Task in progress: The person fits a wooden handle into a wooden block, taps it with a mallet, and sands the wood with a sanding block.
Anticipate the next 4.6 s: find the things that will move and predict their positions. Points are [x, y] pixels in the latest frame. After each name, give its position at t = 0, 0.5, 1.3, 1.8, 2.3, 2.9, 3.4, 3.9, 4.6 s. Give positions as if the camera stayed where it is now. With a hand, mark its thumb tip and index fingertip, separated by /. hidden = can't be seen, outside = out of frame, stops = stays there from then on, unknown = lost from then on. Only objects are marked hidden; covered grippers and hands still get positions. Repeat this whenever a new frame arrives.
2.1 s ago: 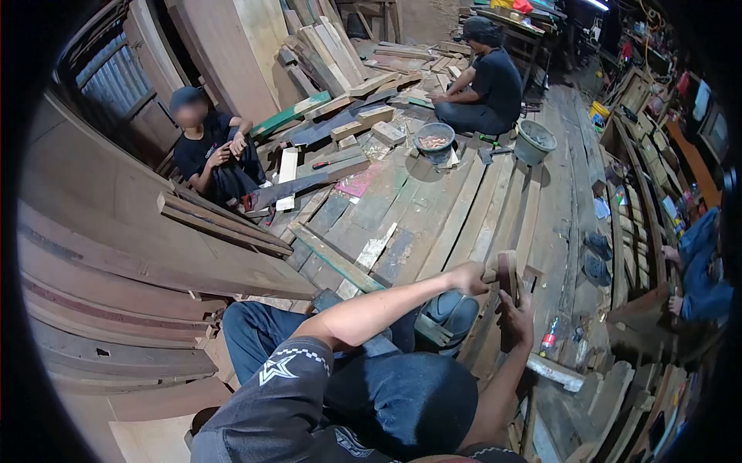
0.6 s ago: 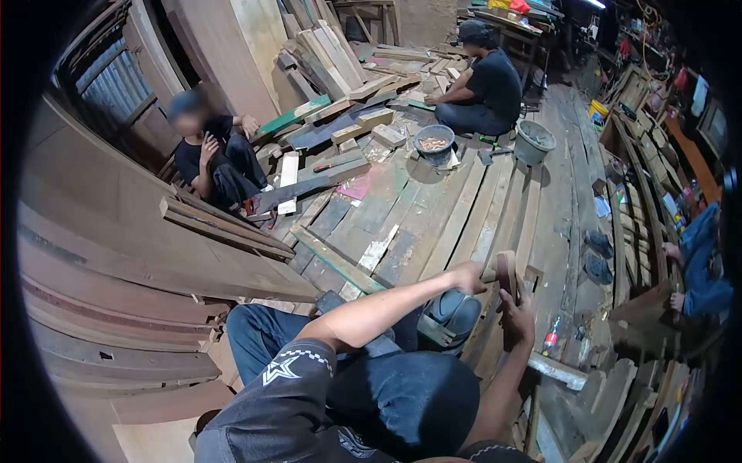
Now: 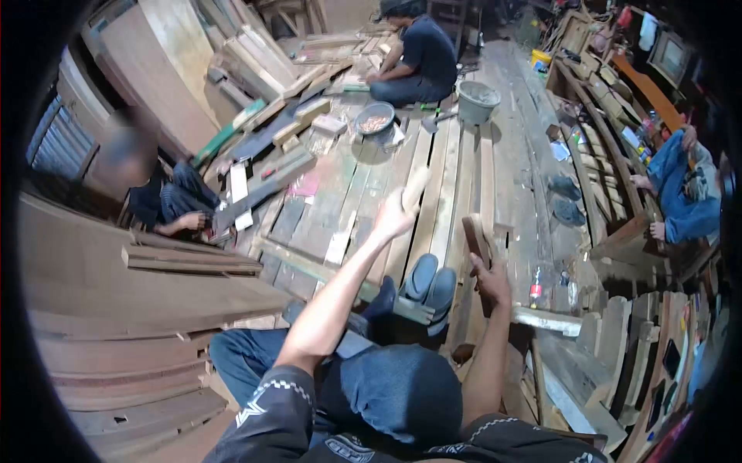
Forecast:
small pale wooden piece: [413, 191] [452, 237] [455, 236] [457, 239] [456, 237] [461, 237] [452, 234] [460, 228] [476, 224]
sanding block with reddish sandpaper: [478, 247] [475, 240] [474, 235] [475, 237] [494, 239] [496, 233] [482, 236] [495, 239] [499, 235]
left hand: [417, 207]/[407, 191] [451, 251]/[452, 231] [456, 249]/[459, 229] [458, 250]/[462, 227] [446, 250]/[450, 227] [455, 252]/[459, 227] [447, 247]/[451, 223] [457, 246]/[453, 231] [475, 237]/[471, 236]
right hand: [472, 256]/[486, 235] [469, 255]/[480, 232] [471, 255]/[486, 223] [474, 260]/[485, 228] [481, 255]/[497, 225] [484, 255]/[501, 225] [478, 257]/[493, 226] [489, 253]/[510, 229] [494, 247]/[507, 242]

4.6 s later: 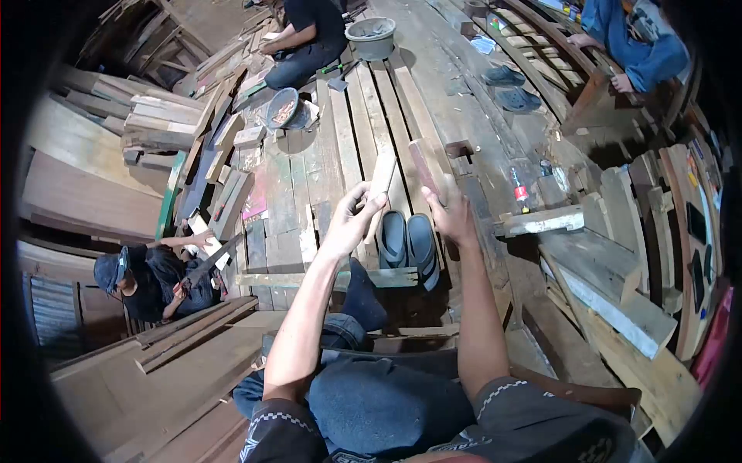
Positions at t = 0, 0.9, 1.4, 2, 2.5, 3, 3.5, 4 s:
small pale wooden piece: [381, 179] [359, 197] [388, 193] [404, 201] [405, 212] [366, 196] [382, 191] [361, 202]
sanding block with reddish sandpaper: [427, 171] [428, 187] [439, 186] [447, 185] [432, 188] [446, 177] [415, 180] [382, 195]
left hand: [385, 196]/[384, 194] [369, 198]/[369, 195] [378, 194]/[385, 193] [389, 219]/[381, 211] [408, 238]/[395, 236] [372, 217]/[362, 211] [382, 217]/[375, 202] [372, 224]/[372, 209]
right hand: [425, 190]/[442, 174] [422, 195]/[426, 191] [422, 189]/[426, 191] [430, 188]/[430, 187] [417, 194]/[423, 187] [435, 184]/[431, 186] [406, 191]/[411, 185] [383, 217]/[386, 195]

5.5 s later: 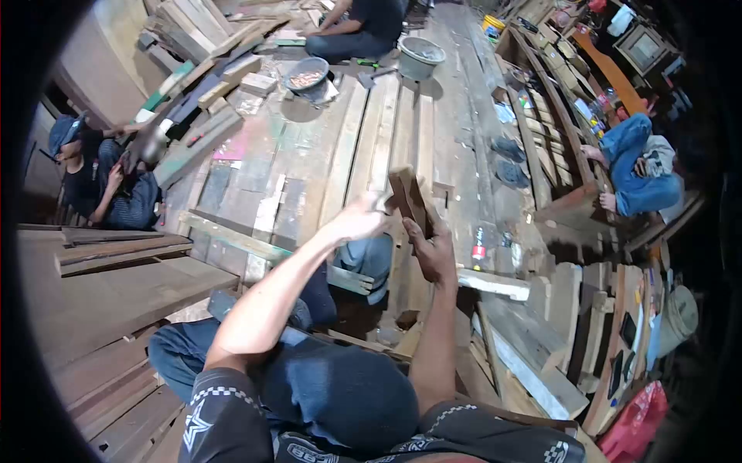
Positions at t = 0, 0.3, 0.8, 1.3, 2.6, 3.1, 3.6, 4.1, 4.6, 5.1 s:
small pale wooden piece: [385, 203] [390, 206] [382, 198] [391, 204] [389, 195] [398, 200] [394, 191] [402, 203] [398, 203] [411, 187]
sanding block with reddish sandpaper: [410, 203] [424, 203] [396, 208] [424, 202] [404, 203] [425, 200] [408, 205] [435, 200] [429, 202] [458, 207]
left hand: [381, 223]/[392, 213] [384, 224]/[391, 217] [387, 218]/[394, 210] [385, 218]/[396, 209] [384, 216]/[389, 214] [389, 223]/[401, 204] [383, 217]/[395, 205] [390, 225]/[398, 221] [391, 226]/[399, 214] [407, 193]/[401, 212]
right hand: [407, 218]/[414, 200] [414, 222]/[421, 202] [397, 225]/[400, 207] [419, 220]/[426, 205] [406, 222]/[412, 203] [420, 221]/[430, 201] [409, 228]/[412, 209] [426, 218]/[434, 200] [425, 222]/[426, 206] [454, 211]/[460, 209]

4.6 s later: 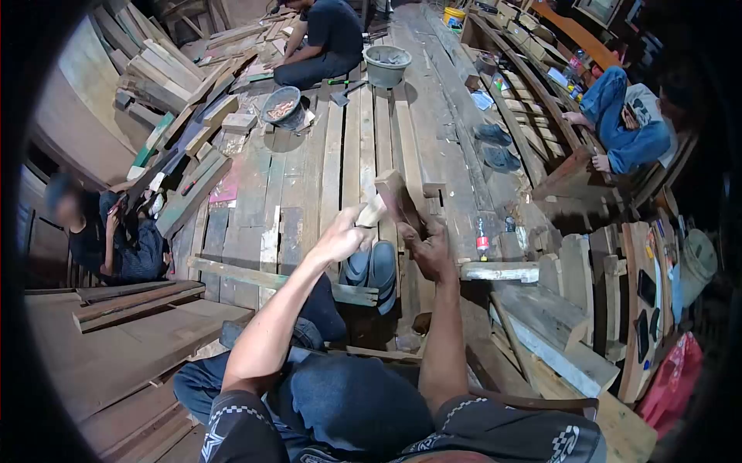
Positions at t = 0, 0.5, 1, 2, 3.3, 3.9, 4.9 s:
small pale wooden piece: [372, 212] [381, 194] [391, 194] [384, 205] [405, 208] [397, 221] [397, 222]
sanding block with reddish sandpaper: [401, 205] [436, 203] [456, 206] [429, 211] [459, 208] [447, 206] [441, 207]
left hand: [369, 235]/[376, 222] [377, 201]/[377, 220] [391, 214]/[384, 214] [377, 199]/[373, 200] [374, 205]/[377, 204] [401, 236]/[386, 231] [399, 235]/[386, 229]
right hand: [399, 225]/[401, 209] [431, 208]/[441, 204] [442, 212]/[441, 215] [402, 229]/[411, 225] [431, 215]/[435, 215] [419, 225]/[423, 237] [416, 225]/[418, 218]

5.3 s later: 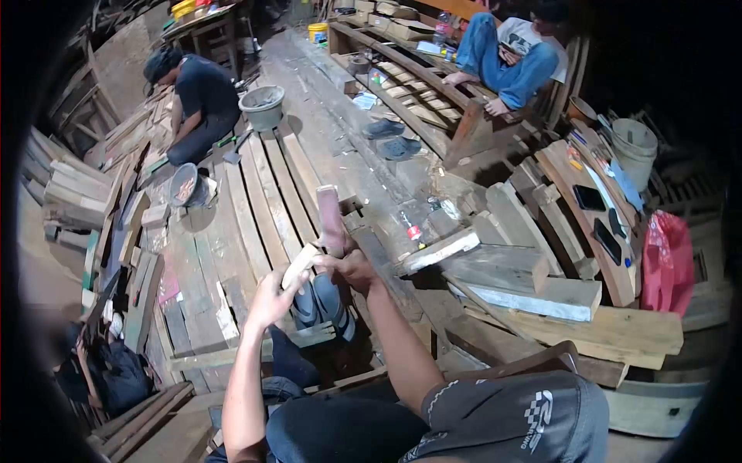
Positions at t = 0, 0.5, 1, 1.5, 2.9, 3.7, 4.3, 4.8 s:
small pale wooden piece: [300, 265] [304, 258] [308, 261] [306, 267] [282, 247] [281, 249] [288, 248] [291, 250]
left hand: [306, 276]/[301, 276] [303, 272]/[297, 273] [305, 271]/[300, 278] [308, 274]/[303, 276] [271, 261]/[263, 245] [265, 250]/[255, 248] [268, 249]/[261, 256] [271, 253]/[266, 259]
right hand: [316, 261]/[316, 244] [322, 246]/[331, 235] [322, 247]/[330, 239] [319, 248]/[326, 243] [309, 256]/[318, 247] [317, 247]/[325, 246] [322, 242]/[327, 243] [330, 238]/[334, 241]

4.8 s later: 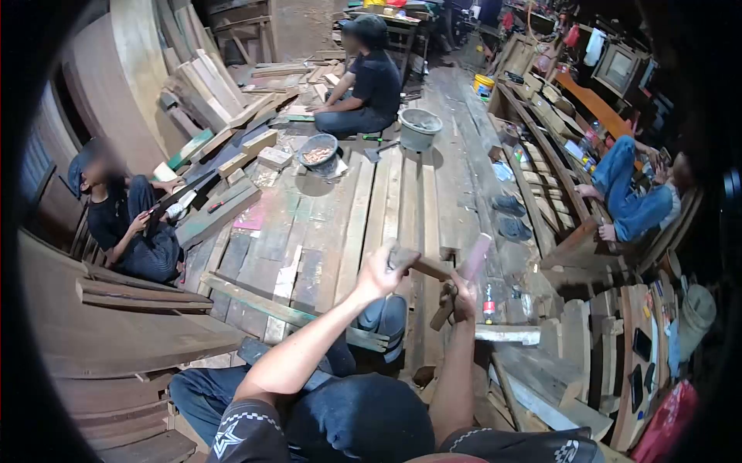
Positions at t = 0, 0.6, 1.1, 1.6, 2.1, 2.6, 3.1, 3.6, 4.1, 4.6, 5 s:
small pale wooden piece: [423, 264] [424, 270] [433, 279] [428, 272] [426, 267] [423, 264] [423, 264] [427, 271] [431, 275] [432, 275] [402, 248]
left hand: [417, 257]/[405, 260] [421, 263]/[399, 271] [429, 278]/[420, 276] [420, 265]/[403, 272] [414, 264]/[401, 265] [417, 265]/[403, 264] [417, 263]/[405, 263] [420, 272]/[409, 270] [425, 282]/[412, 274] [424, 286]/[417, 268] [407, 254]/[400, 238]

